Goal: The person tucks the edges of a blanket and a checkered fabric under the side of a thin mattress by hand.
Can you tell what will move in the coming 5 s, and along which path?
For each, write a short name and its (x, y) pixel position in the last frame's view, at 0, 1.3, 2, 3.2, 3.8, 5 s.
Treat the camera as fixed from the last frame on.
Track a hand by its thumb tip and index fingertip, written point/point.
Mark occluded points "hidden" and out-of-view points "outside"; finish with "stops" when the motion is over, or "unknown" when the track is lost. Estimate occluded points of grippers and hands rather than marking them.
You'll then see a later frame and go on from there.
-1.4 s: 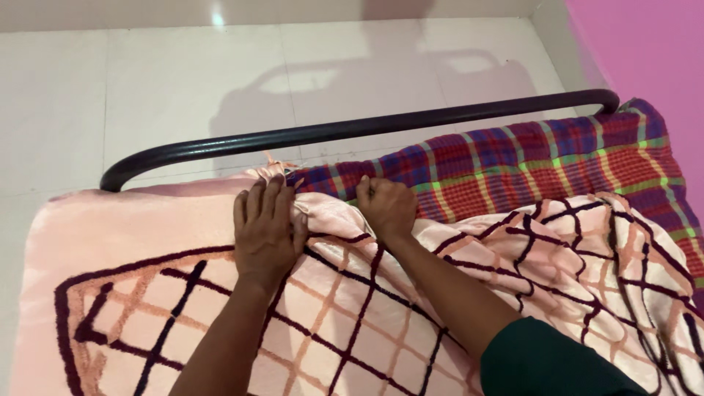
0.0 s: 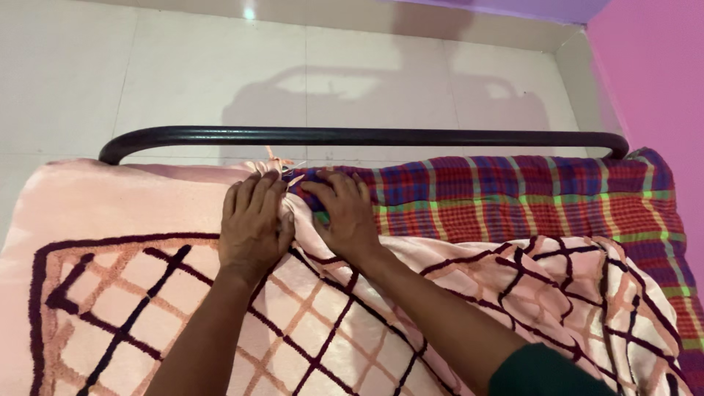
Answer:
pink blanket with dark lattice pattern: (319, 308) (303, 312) (299, 318) (284, 317) (280, 320) (281, 328)
left hand: (289, 212)/(282, 182) (248, 199)/(258, 177) (242, 203)/(227, 177) (207, 190)/(193, 187) (212, 190)/(193, 191) (218, 198)/(214, 175)
right hand: (312, 214)/(307, 184) (273, 207)/(264, 213) (256, 219)/(265, 208) (248, 221)/(259, 205) (226, 207)/(229, 167) (227, 201)/(234, 169)

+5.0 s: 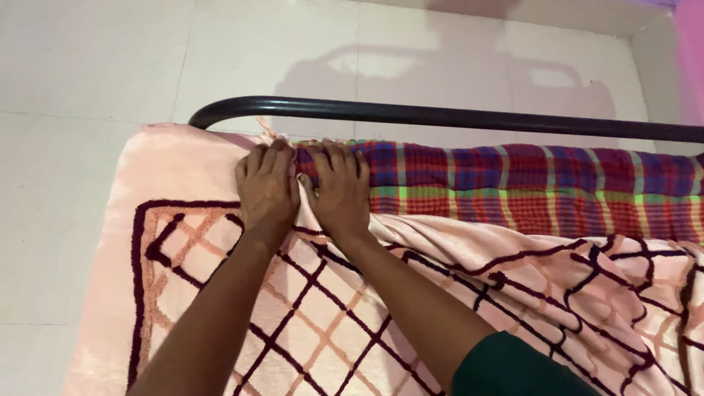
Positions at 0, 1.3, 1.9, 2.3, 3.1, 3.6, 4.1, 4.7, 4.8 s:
pink blanket with dark lattice pattern: (347, 303) (323, 299) (316, 290) (305, 267) (298, 268) (295, 264) (292, 256) (287, 259) (287, 261)
left hand: (294, 172)/(291, 149) (271, 183)/(265, 176) (272, 185)/(268, 175) (272, 182)/(266, 167) (272, 181)/(267, 172) (270, 178)/(264, 157) (277, 153)/(267, 146) (249, 162)/(232, 141) (232, 179)/(223, 169)
right hand: (302, 176)/(312, 145) (304, 175)/(309, 141) (303, 176)/(310, 139) (292, 167)/(309, 142) (288, 172)/(306, 137) (277, 173)/(301, 133) (284, 173)/(304, 132) (281, 175)/(306, 138) (281, 175)/(306, 139)

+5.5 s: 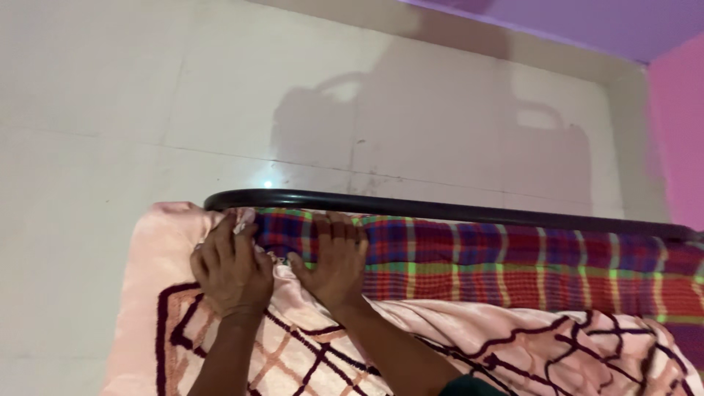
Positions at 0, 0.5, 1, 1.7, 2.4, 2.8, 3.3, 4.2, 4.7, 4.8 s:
pink blanket with dark lattice pattern: (303, 346) (293, 348) (294, 343) (288, 340) (284, 340) (281, 338) (283, 338) (278, 347) stops
left hand: (256, 246)/(250, 223) (259, 243)/(251, 224) (258, 226)/(244, 214) (237, 227)/(207, 219) (215, 217)/(199, 219) (187, 244)/(194, 216) (200, 205)/(183, 208) (161, 245)/(109, 216) (171, 234)/(152, 218) (177, 233)/(161, 218)
right hand: (291, 253)/(320, 214) (270, 241)/(287, 208) (272, 237)/(293, 203) (270, 238)/(298, 206) (266, 239)/(292, 203) (271, 236)/(298, 205) (270, 238)/(297, 206) (273, 235)/(297, 205) stops

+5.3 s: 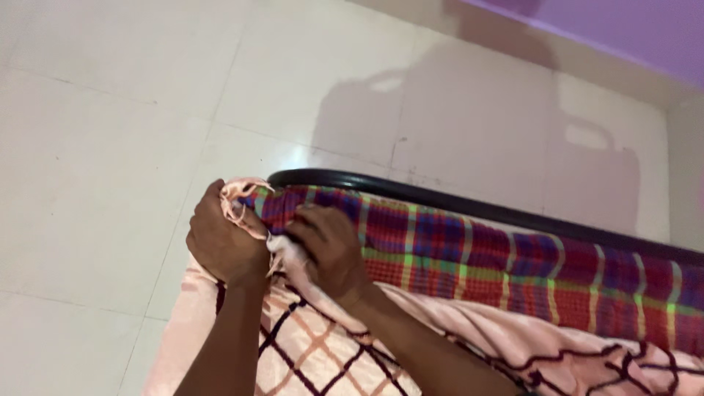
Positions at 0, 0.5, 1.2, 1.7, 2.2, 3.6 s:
pink blanket with dark lattice pattern: (319, 341) (298, 330) (296, 321) (296, 325) (292, 326) (295, 332)
right hand: (293, 243)/(292, 223) (265, 224)/(252, 198) (275, 224)/(256, 196) (275, 225)/(258, 194) (272, 223)/(250, 195) (275, 218)/(256, 191)

